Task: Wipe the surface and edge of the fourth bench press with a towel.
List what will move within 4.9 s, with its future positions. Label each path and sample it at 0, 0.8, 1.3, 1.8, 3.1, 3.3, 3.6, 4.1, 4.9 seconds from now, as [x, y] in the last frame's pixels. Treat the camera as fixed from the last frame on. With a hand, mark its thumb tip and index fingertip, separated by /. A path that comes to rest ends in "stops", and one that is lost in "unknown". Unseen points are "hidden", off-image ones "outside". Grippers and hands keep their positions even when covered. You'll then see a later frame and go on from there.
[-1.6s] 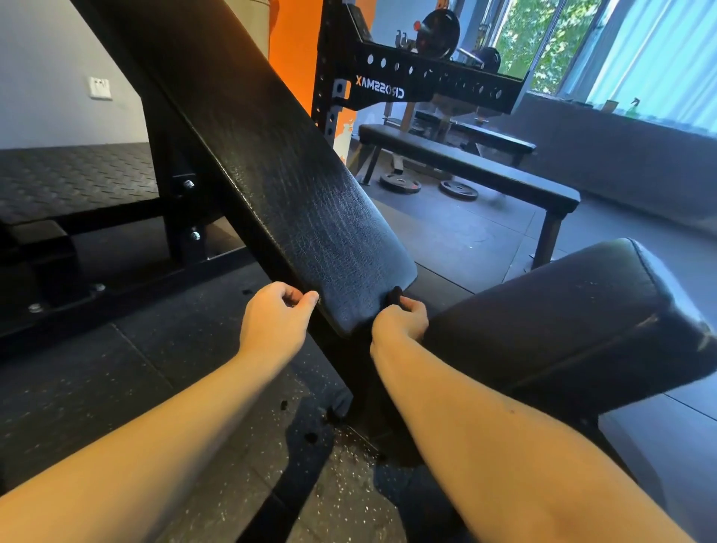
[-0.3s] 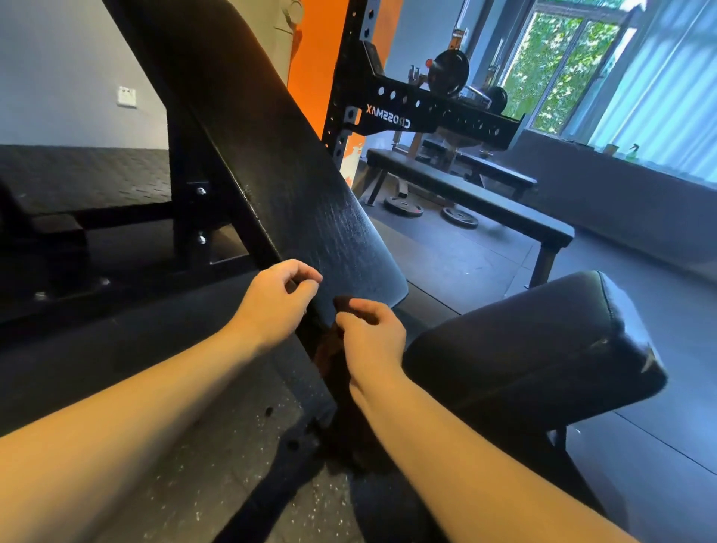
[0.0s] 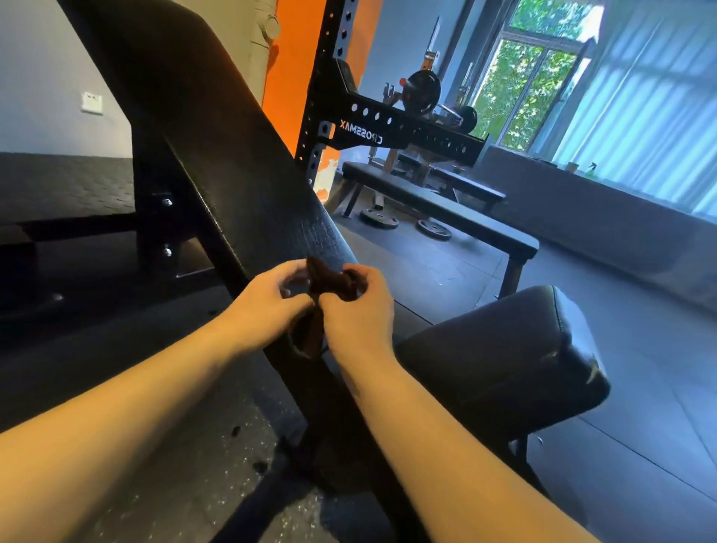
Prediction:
dark brown towel: [319, 297] [380, 315] [367, 311] [373, 288] [546, 289] [545, 299] [542, 290] [554, 317] [538, 279]
left hand: [308, 302]/[324, 269] [386, 300]/[374, 268] [379, 298]/[365, 285] [378, 279]/[386, 276] [546, 298]/[543, 301] [545, 319]/[537, 334] [533, 295]/[533, 290] [543, 325]/[547, 327] [524, 273]/[534, 281]
right hand: [324, 296]/[342, 261] [409, 268]/[409, 266] [384, 264]/[385, 265] [389, 252]/[395, 239] [605, 314]/[560, 286] [598, 315]/[557, 286] stops

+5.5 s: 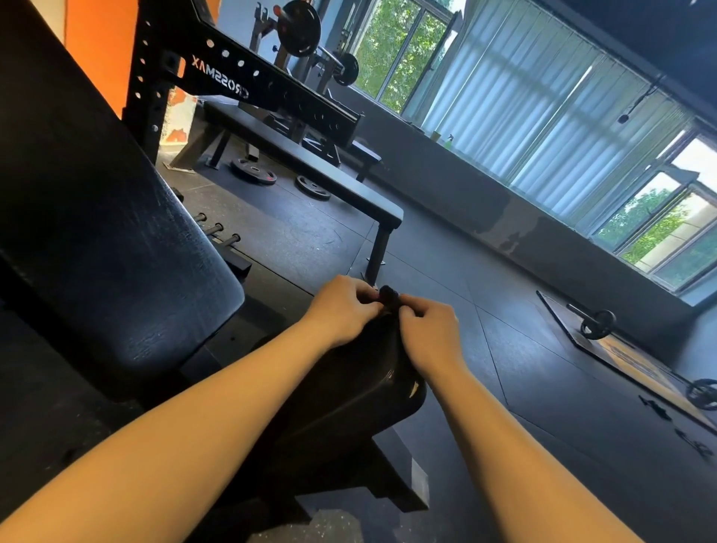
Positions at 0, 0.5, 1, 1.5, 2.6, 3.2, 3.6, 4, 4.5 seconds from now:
dark brown towel: [385, 299] [390, 292] [305, 334] [348, 329] [338, 363] [278, 402] [312, 388] [282, 379] [301, 346]
left hand: [382, 304]/[382, 296] [381, 296]/[386, 291] [297, 336]/[301, 328] [345, 330]/[349, 319] [336, 356]/[341, 347] [278, 404]/[286, 394] [310, 389]/[320, 379] [278, 382]/[285, 376] [299, 346]/[301, 338]
right hand: [408, 310]/[389, 295] [403, 307]/[388, 299] [402, 308]/[386, 300] [402, 309]/[388, 299] [416, 337]/[396, 324] [403, 328]/[386, 313] [374, 287]/[360, 288] [369, 297]/[358, 307] [369, 293]/[352, 295]

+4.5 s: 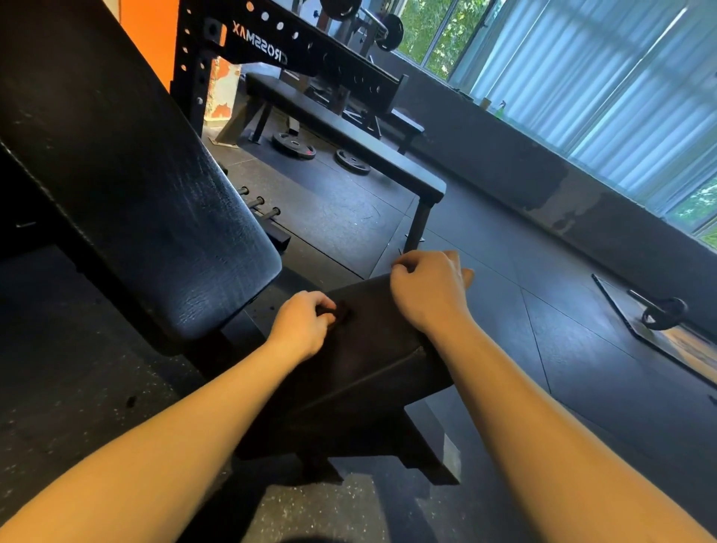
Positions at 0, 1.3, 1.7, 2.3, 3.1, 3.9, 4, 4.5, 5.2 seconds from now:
dark brown towel: [336, 313] [309, 304] [342, 288] [301, 310] [282, 331] [276, 343] [286, 340] [302, 338] [331, 335]
left hand: [334, 314]/[336, 306] [302, 307]/[306, 302] [340, 284]/[348, 282] [297, 314]/[304, 310] [277, 338]/[286, 330] [271, 355]/[278, 345] [284, 346]/[295, 337] [288, 350]/[305, 335] [323, 343]/[331, 327]

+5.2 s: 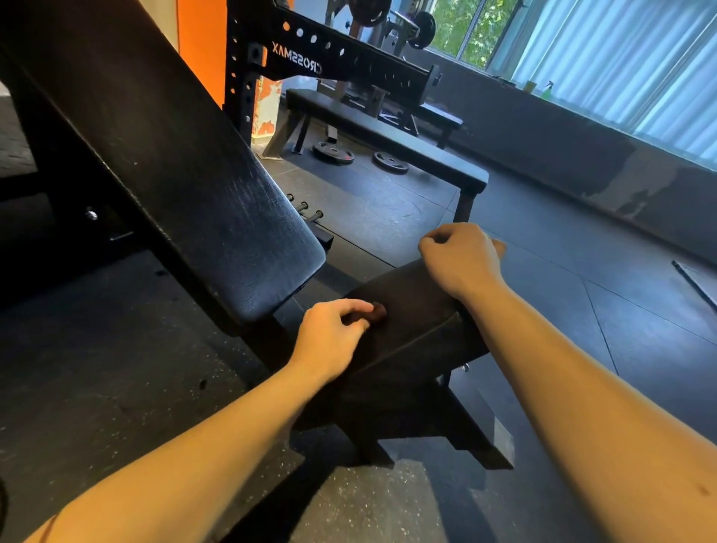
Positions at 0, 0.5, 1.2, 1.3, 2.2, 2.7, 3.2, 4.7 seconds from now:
dark brown towel: [371, 313] [296, 360] [294, 366] [283, 376] [320, 365] [359, 319] [468, 308] [478, 281]
left hand: [364, 321]/[370, 306] [290, 365]/[301, 358] [284, 374]/[292, 364] [274, 384]/[281, 374] [306, 382]/[320, 365] [353, 301]/[353, 295] [464, 270]/[465, 268] [462, 319]/[464, 306]
right hand: [430, 236]/[421, 248] [443, 228]/[426, 231] [426, 245]/[407, 245] [426, 249]/[406, 247] [487, 282]/[471, 263] [483, 332]/[489, 308] [484, 315]/[490, 292] [506, 279]/[490, 256]

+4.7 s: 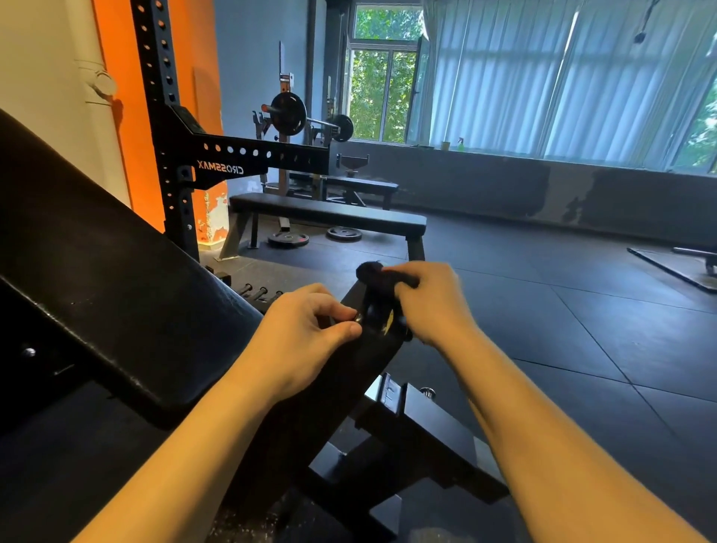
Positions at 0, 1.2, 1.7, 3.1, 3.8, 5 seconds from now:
dark brown towel: [382, 291] [368, 326] [378, 328] [343, 378] [305, 421] [287, 443]
left hand: [359, 323]/[361, 312] [324, 363]/[335, 334] [308, 373]/[329, 345] [288, 405]/[300, 386] [267, 413]/[289, 397] [254, 424]/[281, 403]
right hand: [405, 281]/[385, 266] [386, 342]/[372, 312] [382, 347]/[383, 316] [350, 383]/[346, 350] [320, 432]/[307, 404] [299, 473]/[282, 436]

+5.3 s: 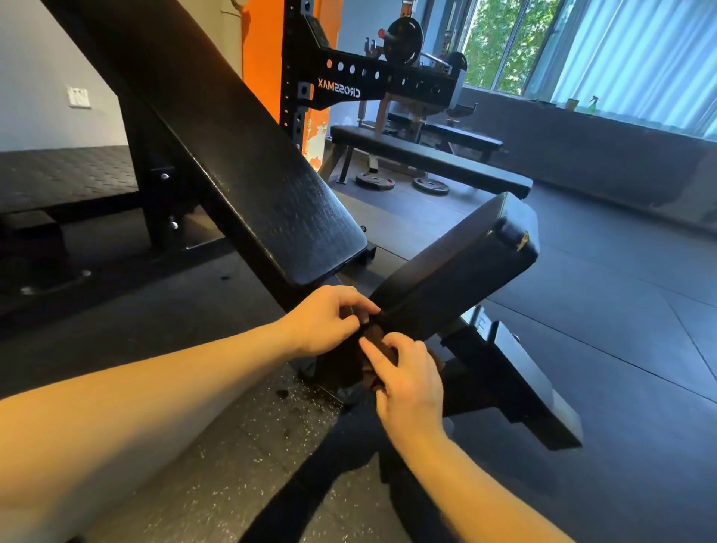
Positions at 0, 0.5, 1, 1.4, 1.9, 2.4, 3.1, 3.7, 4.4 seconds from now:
dark brown towel: [375, 350] [370, 345] [377, 341] [332, 370] [322, 368] [315, 416] [535, 88] outside outside
left hand: [353, 318]/[378, 309] [351, 319]/[369, 313] [320, 329]/[338, 325] [317, 335]/[331, 335] [311, 354]/[324, 355] [298, 421]/[313, 419] [500, 103]/[489, 121] outside outside
right hand: [379, 382]/[371, 338] [378, 366]/[372, 332] [387, 358]/[378, 323] [331, 402]/[317, 370] [320, 394]/[313, 375] [325, 431]/[313, 412] [557, 51]/[535, 52] outside outside

